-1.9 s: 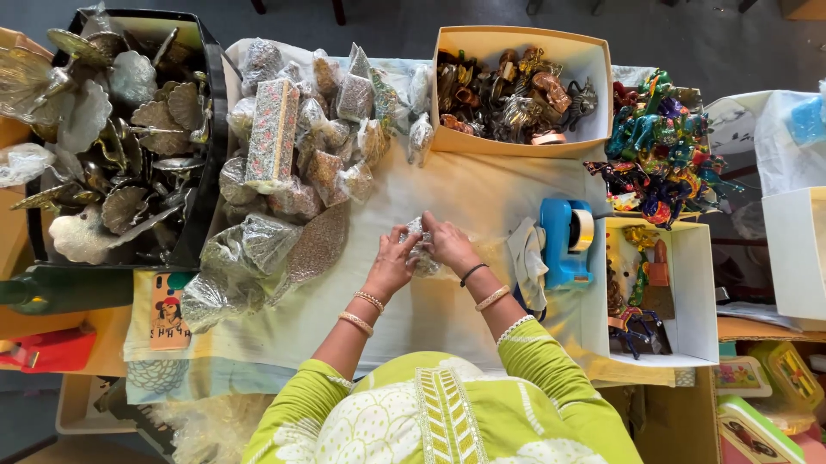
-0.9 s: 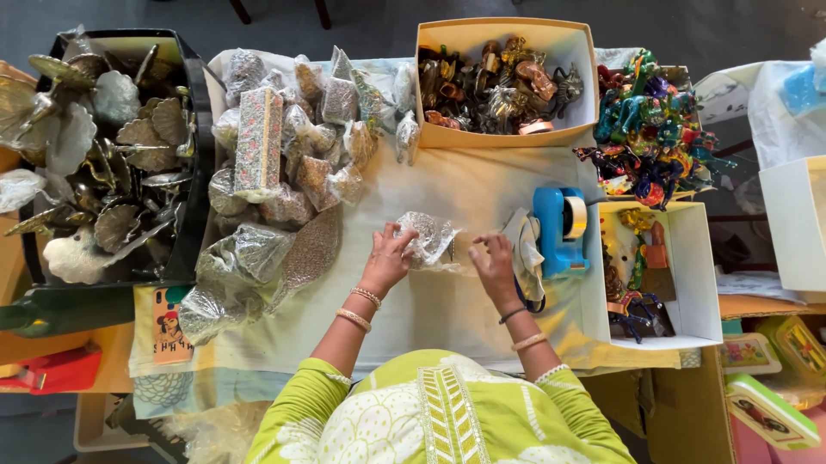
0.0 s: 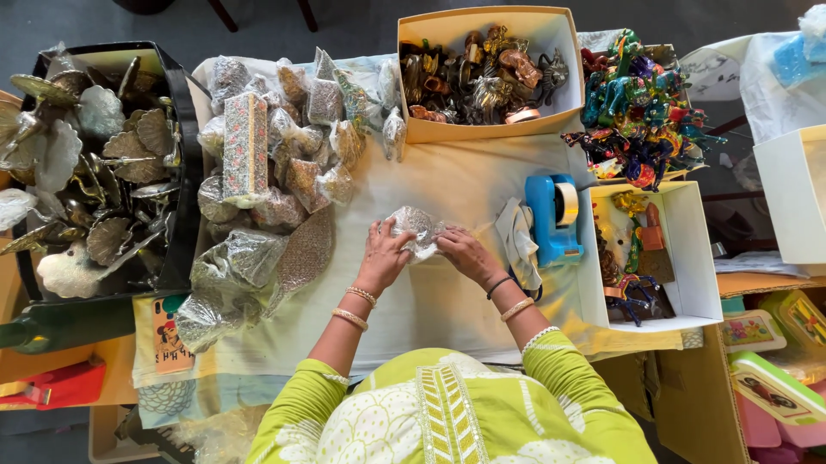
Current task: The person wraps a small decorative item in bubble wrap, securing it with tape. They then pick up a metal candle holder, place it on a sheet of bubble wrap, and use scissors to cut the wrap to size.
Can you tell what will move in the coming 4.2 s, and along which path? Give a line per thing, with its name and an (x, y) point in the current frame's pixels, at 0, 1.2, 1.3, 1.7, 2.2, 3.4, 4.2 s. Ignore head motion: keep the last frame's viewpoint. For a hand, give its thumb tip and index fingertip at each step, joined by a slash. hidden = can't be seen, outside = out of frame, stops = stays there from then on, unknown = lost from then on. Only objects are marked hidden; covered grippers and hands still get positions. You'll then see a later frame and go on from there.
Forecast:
left hand: (407, 251)/(414, 236) (426, 260)/(416, 245) (426, 261)/(421, 226) (430, 258)/(430, 225) (432, 252)/(427, 224) (432, 250)/(437, 233) (435, 250)/(436, 227)
right hand: (437, 251)/(435, 243) (427, 247)/(432, 222) (425, 250)/(432, 224) (458, 219)/(450, 215) (451, 236)/(453, 233) (460, 278)/(475, 243) (441, 242)/(441, 231)

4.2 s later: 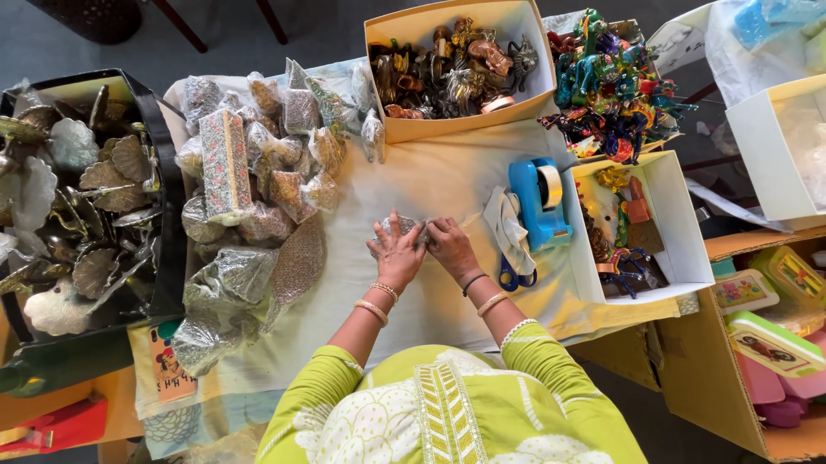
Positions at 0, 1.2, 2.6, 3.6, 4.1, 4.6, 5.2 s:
left hand: (424, 247)/(422, 225) (424, 233)/(419, 224) (422, 227)/(420, 224) (425, 240)/(420, 233) stops
right hand: (429, 238)/(427, 227) (439, 239)/(439, 223) (430, 229)/(428, 222) (460, 227)/(480, 209) (443, 242)/(435, 217) (466, 202)/(457, 198) (475, 226)/(467, 205)

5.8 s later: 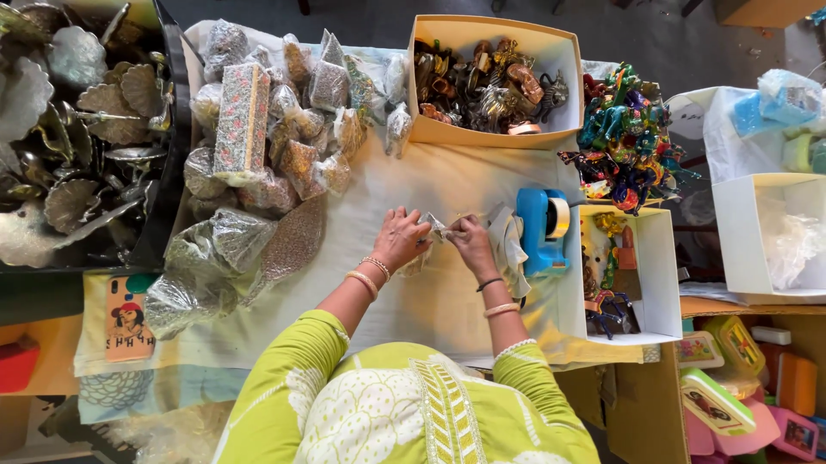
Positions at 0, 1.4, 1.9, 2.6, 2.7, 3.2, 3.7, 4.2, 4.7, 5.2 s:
small glittery ornament in clear plastic wrap: (421, 242) (417, 249) (419, 249) (419, 247) (419, 246) (416, 251) (410, 251) (411, 270) (412, 286) (411, 265)
left hand: (429, 244)/(422, 234) (426, 233)/(424, 229) (426, 233)/(426, 230) (429, 240)/(424, 230) (429, 240)/(423, 231) (429, 236)/(423, 234) (424, 237)/(424, 228) (418, 236)/(418, 227) (400, 278)/(421, 262) (400, 276)/(403, 271)
right hand: (445, 236)/(449, 231) (431, 226)/(439, 227) (434, 230)/(438, 228) (444, 221)/(443, 220) (446, 231)/(441, 222) (435, 233)/(441, 227) (434, 235)/(440, 220) (428, 238)/(427, 230) (413, 262)/(409, 258) (421, 267)/(419, 256)

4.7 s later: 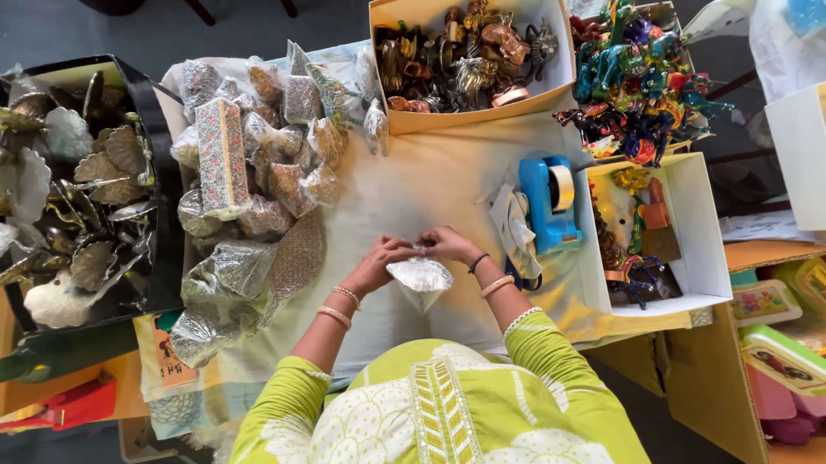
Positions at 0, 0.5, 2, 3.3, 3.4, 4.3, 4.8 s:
small glittery ornament in clear plastic wrap: (421, 277) (418, 256) (416, 281) stops
left hand: (405, 272)/(422, 254) (408, 269)/(411, 263) (399, 261)/(413, 254) (409, 255)/(414, 234) (410, 253)/(412, 234) (407, 251)/(413, 235) (409, 252)/(414, 243)
right hand: (422, 252)/(417, 247) (428, 256)/(425, 245) (429, 251)/(427, 251) (426, 247)/(431, 238) (427, 245)/(430, 238) stops

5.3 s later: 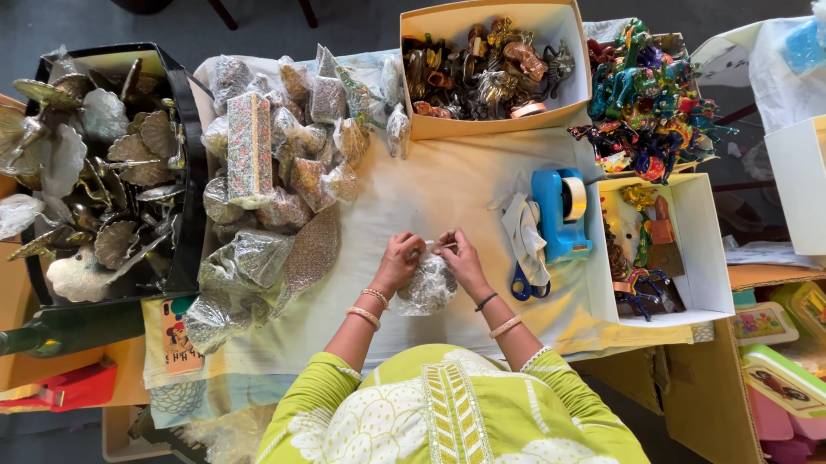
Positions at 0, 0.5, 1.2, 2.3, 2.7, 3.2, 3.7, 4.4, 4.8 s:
left hand: (417, 256)/(422, 248) (417, 256)/(414, 242) (412, 251)/(417, 243) (413, 259)/(422, 246) (413, 256)/(412, 241) (415, 254)/(410, 234) (413, 250)/(414, 239) (423, 252)/(428, 244) (423, 254)/(422, 250)
right hand: (443, 247)/(445, 241) (424, 251)/(423, 241) (422, 262)/(435, 257) (430, 254)/(436, 238) (419, 256)/(420, 242) (428, 259)/(419, 237) (432, 254)/(428, 235) (435, 253)/(435, 246) (440, 261)/(432, 248)

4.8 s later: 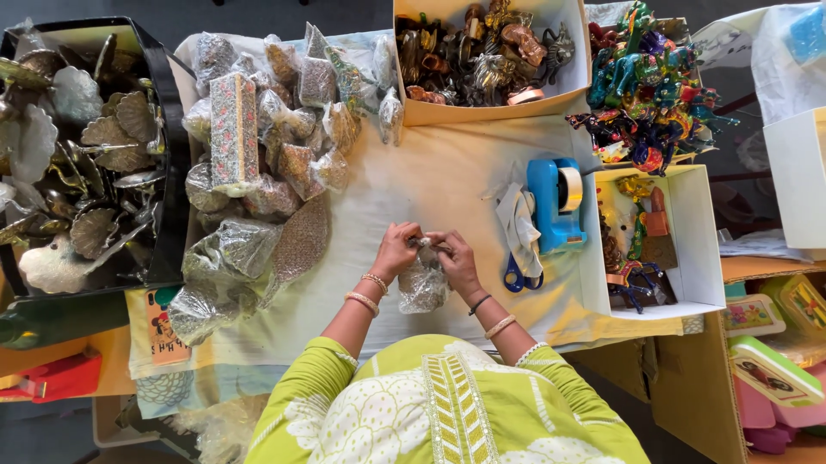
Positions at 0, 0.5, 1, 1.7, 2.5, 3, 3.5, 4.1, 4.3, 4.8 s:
right hand: (435, 250)/(427, 237) (425, 247)/(428, 236) (427, 251)/(423, 243) (420, 242)/(421, 230) (408, 285)/(416, 279) (409, 278)/(422, 261) (419, 266)/(426, 260) (574, 213)/(576, 213) (569, 216)/(571, 219) (571, 234)/(587, 228)

